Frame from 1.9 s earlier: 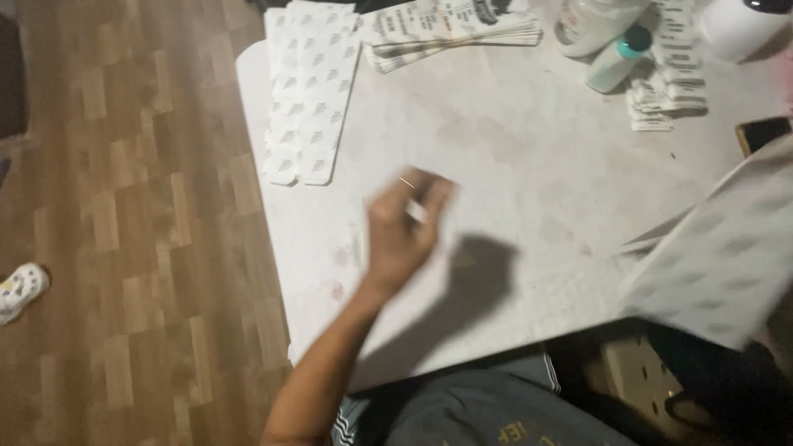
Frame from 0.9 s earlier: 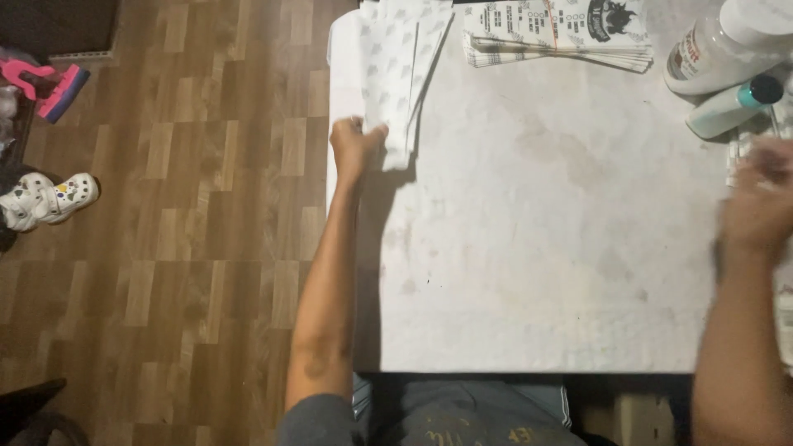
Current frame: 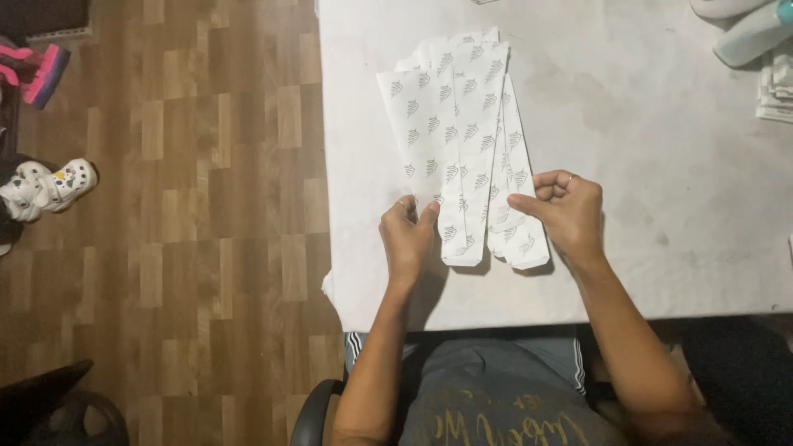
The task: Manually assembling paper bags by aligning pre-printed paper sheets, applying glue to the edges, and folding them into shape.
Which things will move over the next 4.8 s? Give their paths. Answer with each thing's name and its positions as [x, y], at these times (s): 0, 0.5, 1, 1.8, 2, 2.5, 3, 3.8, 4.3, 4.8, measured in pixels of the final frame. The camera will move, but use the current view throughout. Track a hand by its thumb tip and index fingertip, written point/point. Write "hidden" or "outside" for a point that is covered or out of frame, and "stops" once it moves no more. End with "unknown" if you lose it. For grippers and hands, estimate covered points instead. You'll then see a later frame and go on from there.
tapered white printed paper sheet: [511, 167] [571, 134] [573, 143] [577, 130] [576, 131] [572, 136] [668, 134] [719, 138] stops
tapered white printed paper sheet: hidden hidden hidden hidden hidden hidden hidden [611, 136] [644, 138] [644, 139]
left hand: [431, 208]/[408, 203] [423, 207]/[404, 198] [488, 217]/[487, 210] [588, 233]/[587, 234] [586, 230]/[589, 231] [574, 237]/[582, 234] [459, 181]/[443, 162] [607, 164]/[587, 152] [641, 244]/[641, 239] [633, 243]/[637, 239]
right hand: [512, 203]/[532, 186] [592, 169]/[608, 171] [605, 228]/[608, 207] [602, 231]/[609, 230] [604, 232]/[613, 227] [586, 212]/[610, 214] [680, 210]/[706, 210] [644, 197]/[649, 192] [681, 204]/[688, 207] [659, 247]/[663, 236]

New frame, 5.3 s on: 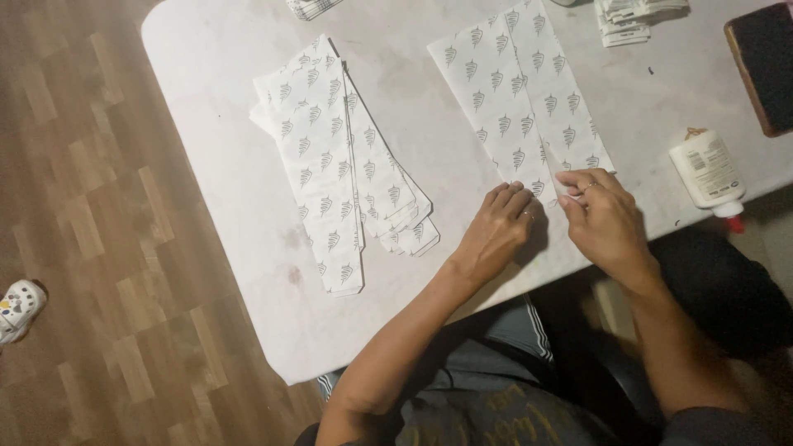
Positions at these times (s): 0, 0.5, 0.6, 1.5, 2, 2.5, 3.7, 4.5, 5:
left hand: [520, 210]/[532, 203] [531, 207]/[535, 203] [524, 206]/[528, 208] [533, 199]/[535, 198] [520, 224]/[534, 174] [514, 210]/[509, 177] [485, 218]/[488, 206] [475, 210]/[483, 201] [481, 219]/[490, 192]
right hand: [566, 199]/[561, 180] [554, 202]/[557, 187] [555, 195]/[557, 191] [550, 196]/[558, 191] [580, 189]/[579, 156] [568, 190]/[576, 157] [504, 220]/[497, 203] [501, 206]/[501, 200] [533, 206]/[523, 192]

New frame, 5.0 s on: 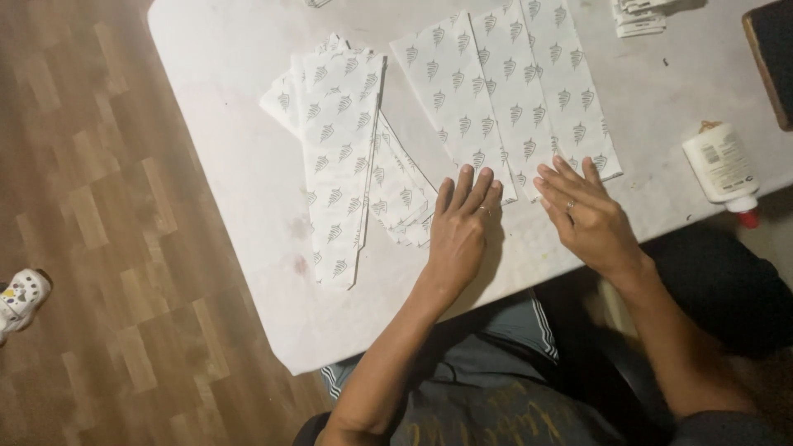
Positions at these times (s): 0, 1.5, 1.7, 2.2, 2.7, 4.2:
stack of white printed paper sheets: [348, 159] [274, 157] [260, 161] [230, 161] stops
tapered white printed paper sheet: hidden hidden hidden [386, 138] [408, 131] [412, 134]
left hand: [487, 211]/[497, 184] [327, 194]/[275, 173] [275, 198]/[231, 181] [373, 158]/[351, 143] [467, 235]/[458, 216] [450, 229]/[454, 224]
right hand: [540, 198]/[531, 184] [329, 212]/[328, 153] [322, 217]/[318, 161] [427, 186]/[438, 154] [464, 172]/[480, 158] [473, 222]/[467, 215]

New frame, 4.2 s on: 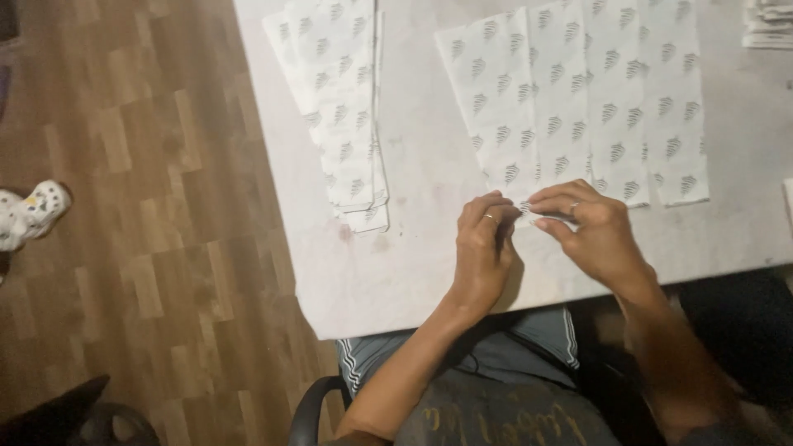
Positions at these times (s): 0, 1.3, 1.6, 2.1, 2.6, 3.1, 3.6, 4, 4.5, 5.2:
stack of white printed paper sheets: [339, 105] [339, 105] [339, 105] [339, 105] [339, 105] [339, 105] [339, 105] [339, 105] [339, 105] [315, 87]
tapered white printed paper sheet: hidden [401, 102] [433, 131] [444, 140] [438, 141] [437, 139] [437, 137] [437, 136] [444, 147] [444, 147]
left hand: [509, 223]/[517, 218] [420, 189]/[423, 177] [480, 213]/[460, 187] [481, 240]/[474, 211] [476, 240]/[467, 207] [466, 245]/[465, 236] [465, 235]/[463, 234] [459, 230]/[463, 218] [454, 236]/[477, 210] [340, 166]/[305, 143]
right hand: [536, 220]/[532, 211] [538, 219]/[531, 212] [537, 220]/[530, 211] [535, 219]/[526, 210] [487, 238]/[485, 228] [483, 235]/[487, 234] [478, 233]/[485, 234] [485, 231]/[483, 223] [518, 227]/[513, 207] [469, 237]/[461, 216]

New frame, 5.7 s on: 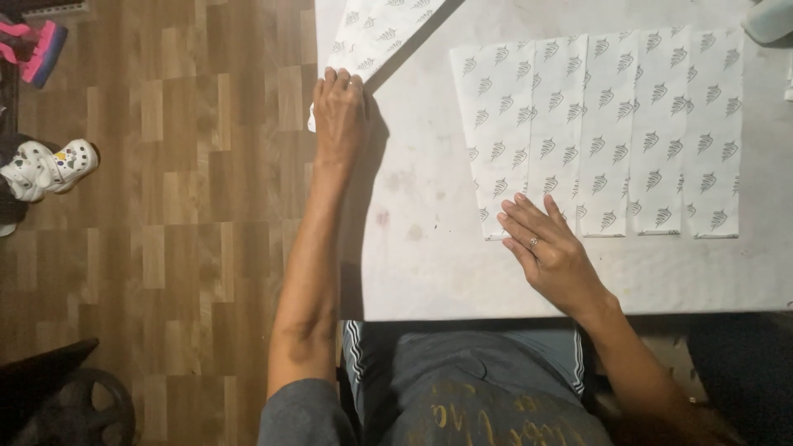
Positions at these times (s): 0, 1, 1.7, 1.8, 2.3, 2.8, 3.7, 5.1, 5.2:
stack of white printed paper sheets: [374, 30] [360, 57] stops
tapered white printed paper sheet: hidden [468, 116] [484, 135] [483, 133] [240, 154] [204, 216] [450, 146] [446, 136] [445, 137]
left hand: [344, 90]/[354, 101] [453, 210]/[461, 200] [442, 204]/[420, 180] [443, 207]/[421, 193] [261, 221]/[234, 220] [241, 215]/[183, 216] [459, 206]/[412, 162] [453, 238]/[451, 240] [452, 237]/[450, 241]
right hand: [505, 242]/[499, 218] [501, 240]/[496, 217] [502, 241]/[496, 219] [503, 241]/[497, 219] [501, 241]/[494, 218] [347, 354]/[352, 257] [498, 242]/[498, 222] [465, 238]/[470, 239] [465, 238]/[470, 238]

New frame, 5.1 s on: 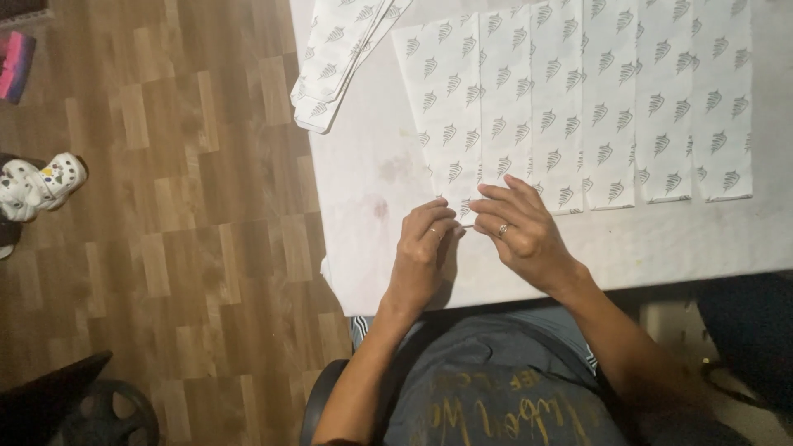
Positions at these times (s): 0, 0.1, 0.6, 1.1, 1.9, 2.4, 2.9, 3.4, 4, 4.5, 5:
tapered white printed paper sheet: hidden hidden hidden hidden outside [428, 124] [411, 126] stops
left hand: [459, 225]/[457, 226] [458, 223]/[457, 228] [446, 224]/[451, 222] [355, 78]/[300, 29] [302, 49]/[301, 28] [394, 203]/[384, 188] [402, 203]/[391, 191] [415, 240]/[408, 227] [403, 225]/[404, 228] [400, 221]/[402, 216] [327, 57]/[309, 39]
right hand: [472, 223]/[477, 223] [472, 223]/[476, 223] [476, 219]/[480, 216] [479, 217]/[478, 212] [481, 216]/[478, 210] [477, 219]/[476, 213] [445, 231]/[440, 220] [424, 237]/[426, 226] [424, 228]/[430, 227] [430, 226]/[431, 223] [433, 222]/[432, 224]

